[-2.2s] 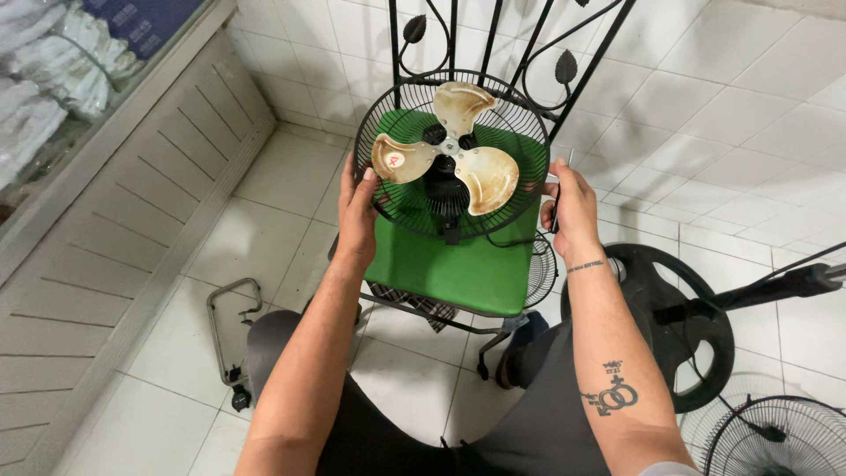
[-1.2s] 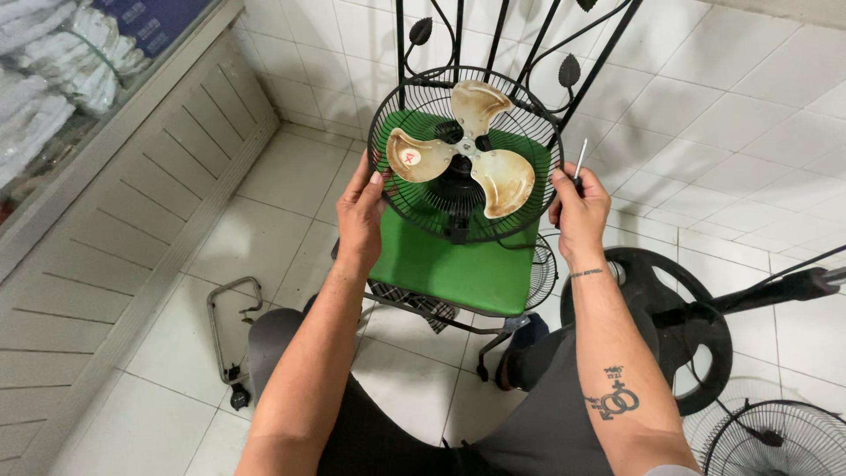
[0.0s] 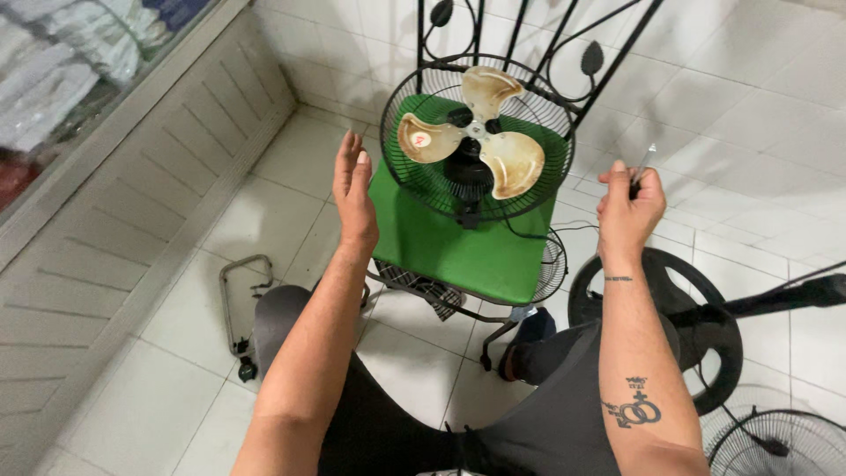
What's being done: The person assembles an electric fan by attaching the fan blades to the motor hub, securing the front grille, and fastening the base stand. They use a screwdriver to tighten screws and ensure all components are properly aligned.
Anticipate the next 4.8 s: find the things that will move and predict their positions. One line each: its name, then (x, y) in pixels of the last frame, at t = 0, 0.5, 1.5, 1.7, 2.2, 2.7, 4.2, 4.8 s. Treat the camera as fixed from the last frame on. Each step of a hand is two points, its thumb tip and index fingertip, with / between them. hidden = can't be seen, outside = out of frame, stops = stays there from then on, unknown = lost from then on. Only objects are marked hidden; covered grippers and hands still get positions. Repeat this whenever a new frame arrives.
bent chrome tube fan stand: (243, 301) (243, 301) (243, 301) (243, 301) (243, 240) (247, 60) (479, 37) (480, 39)
black-handled screwdriver: (641, 172) (641, 146) (313, 197) (316, 225) (311, 229) (389, 134) (524, 90) (507, 89)
small metal bolt: hidden hidden hidden hidden hidden (271, 130) (463, 83) (463, 91)
left hand: (363, 159)/(350, 134) (327, 172)/(325, 152) (251, 229)/(249, 225) (279, 269)/(262, 268) (261, 248)/(261, 253) (277, 143)/(269, 117) (457, 95)/(451, 72) (458, 102)/(454, 78)
right hand: (620, 166)/(620, 184) (623, 135)/(622, 154) (298, 202)/(306, 209) (305, 231)/(311, 233) (300, 235)/(304, 230) (385, 150)/(381, 121) (529, 108)/(524, 85) (518, 108)/(512, 82)

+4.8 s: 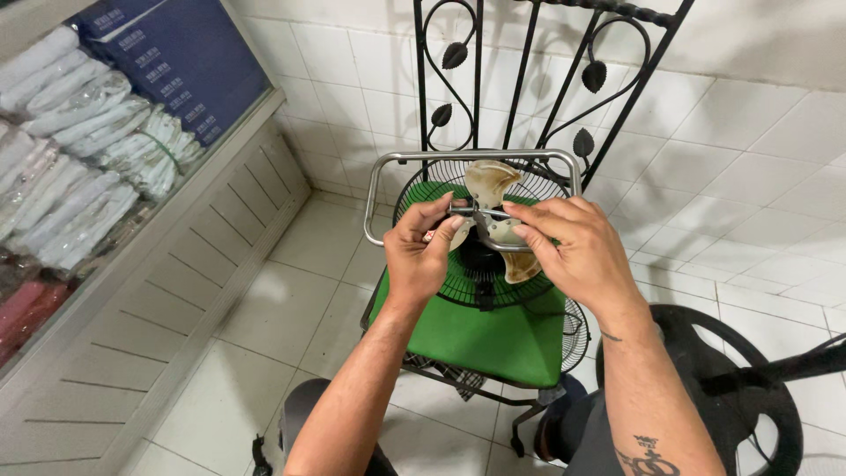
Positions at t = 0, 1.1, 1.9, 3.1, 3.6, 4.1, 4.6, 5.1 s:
black fan head with cream blades: (480, 235) (480, 235) (485, 229) (551, 167) (496, 180) (492, 189) stops
bent chrome tube fan stand: (472, 196) (298, 218) (335, 248) (477, 279) (487, 282) stops
black-handled screwdriver: (502, 213) (650, 224) (583, 236) (653, 223) (572, 228) (598, 213) (608, 223) (522, 303)
small metal bolt: (461, 209) (292, 220) hidden hidden (484, 288) stops
left hand: (458, 219)/(452, 198) (302, 220)/(286, 218) (363, 223)/(358, 214) (476, 280)/(475, 264) (484, 303)/(480, 284) (478, 296)/(478, 281) (471, 293)/(474, 280) (467, 287)/(472, 277)
right hand: (515, 229)/(506, 206) (626, 219)/(630, 231) (561, 250)/(549, 237) (620, 223)/(618, 224) (566, 203)/(563, 210) (581, 199)/(576, 214) (587, 208)/(596, 202) (517, 311)/(517, 303)

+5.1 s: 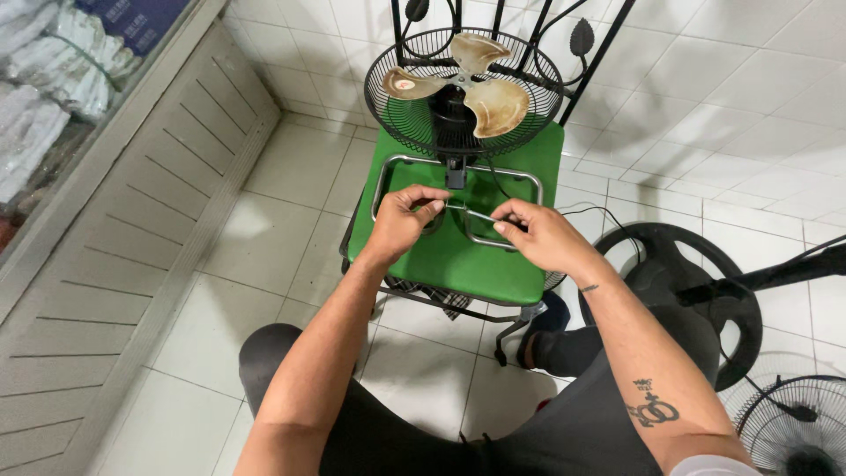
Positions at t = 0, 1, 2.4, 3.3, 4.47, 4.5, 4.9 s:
black-handled screwdriver: (500, 219) (488, 207) stops

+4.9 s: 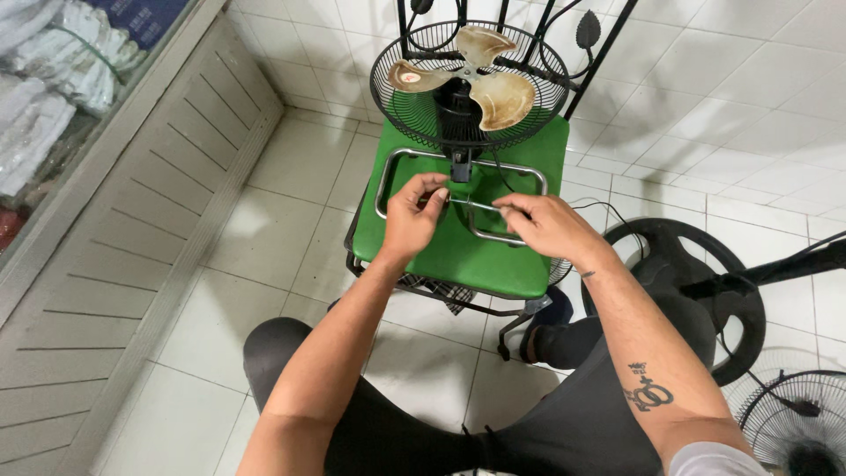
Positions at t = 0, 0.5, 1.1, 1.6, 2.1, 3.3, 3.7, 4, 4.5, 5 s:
black fan head with cream blades: (468, 81) (468, 81) (468, 81) (468, 81) (468, 81) (468, 81) (467, 81) (486, 61) (576, 28) (629, 16)
bent chrome tube fan stand: (463, 194) (461, 196) (461, 195) (465, 196) (465, 196) (465, 196) (465, 196) (465, 196) (461, 178) (468, 165)
black-handled screwdriver: (497, 209) (502, 210) (506, 195) (489, 199) (496, 193) (621, 102) (558, 128) (595, 96) (685, 111) (716, 116)
left hand: (445, 194)/(445, 179) (445, 197)/(447, 186) (428, 208)/(437, 184) (432, 216)/(440, 167) (425, 197)/(427, 170) (396, 163)/(403, 169) (403, 153)/(414, 165) (406, 154)/(402, 151) (388, 184)/(368, 157) (413, 204)/(411, 174)
right hand: (503, 218)/(498, 208) (505, 227)/(500, 211) (489, 212)/(494, 203) (476, 208)/(480, 205) (485, 206)/(488, 202) (591, 90)/(591, 114) (547, 106)/(549, 114) (563, 109)/(554, 94) (650, 109)/(640, 73) (683, 107)/(670, 103)

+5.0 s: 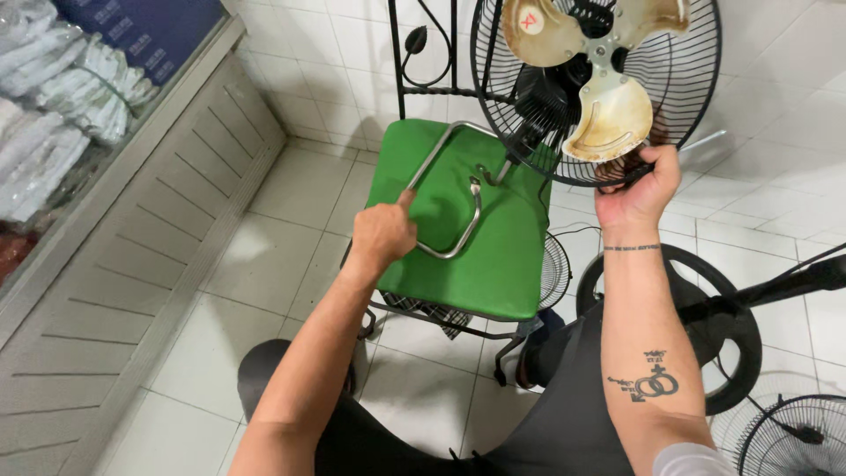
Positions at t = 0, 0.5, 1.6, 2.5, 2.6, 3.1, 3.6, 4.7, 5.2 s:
black fan head with cream blades: (595, 61) (592, 57) (470, 98) (485, 98) (489, 97) (564, 72) (579, 78) (552, 79) (538, 85)
bent chrome tube fan stand: (456, 189) (445, 194) (457, 219) (457, 219) (452, 217) (479, 200) (483, 204) (473, 202) (470, 200)
black-handled screwdriver: (681, 149) (673, 147) (587, 150) (584, 157) (589, 153) (620, 143) (650, 132) (638, 120) (635, 116)
left hand: (403, 226)/(401, 197) (430, 269)/(413, 257) (395, 152)/(406, 151) (376, 158)/(375, 170) (386, 195)/(361, 200) (421, 177)/(421, 211) (418, 183)/(431, 216) (403, 179)/(420, 206) (398, 175)/(410, 200)
right hand: (651, 140)/(640, 136) (646, 139)/(633, 134) (545, 168)/(559, 116) (551, 168)/(561, 119) (556, 163)/(561, 116) (617, 129)/(601, 108) (626, 125)/(611, 107) (609, 122)/(592, 101) (598, 137)/(593, 138)

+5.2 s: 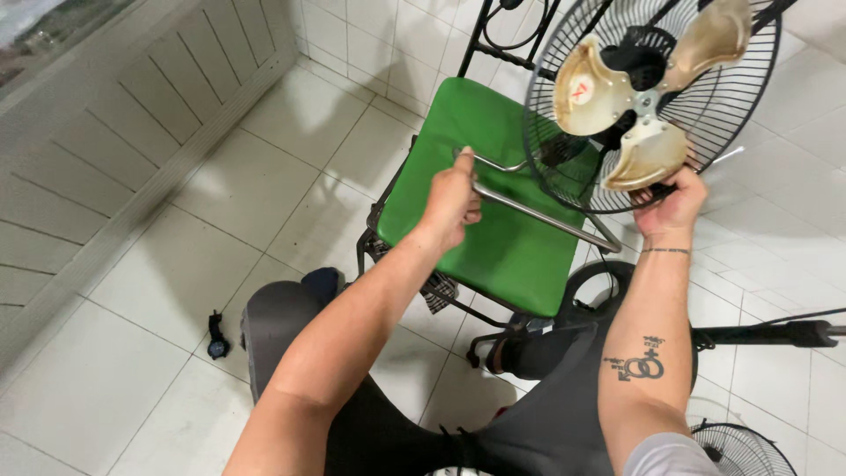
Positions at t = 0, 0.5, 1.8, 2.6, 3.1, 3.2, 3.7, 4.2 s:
black fan head with cream blades: (645, 102) (597, 129) (517, 170) (456, 147) (393, 153) (387, 156) (413, 131) (453, 127)
bent chrome tube fan stand: (535, 198) (518, 210) (528, 238) (506, 233) (503, 244) (504, 246) (485, 244) (482, 243)
black-handled screwdriver: (714, 161) (684, 195) hidden (572, 196) (541, 186) (545, 179) (526, 181) (539, 176)
left hand: (468, 150)/(472, 180) (445, 156)/(443, 187) (434, 143)/(438, 154) (414, 131)/(411, 151) (360, 130)/(360, 136) (352, 129)/(351, 138) (386, 110)/(389, 120) (418, 111)/(421, 115)
right hand: (668, 171)/(663, 170) (649, 183)/(660, 150) (585, 245)/(598, 218) (559, 202)/(571, 192) (529, 197)/(532, 196) (531, 189)/(533, 183) (513, 189)/(507, 182) (526, 181)/(513, 176)

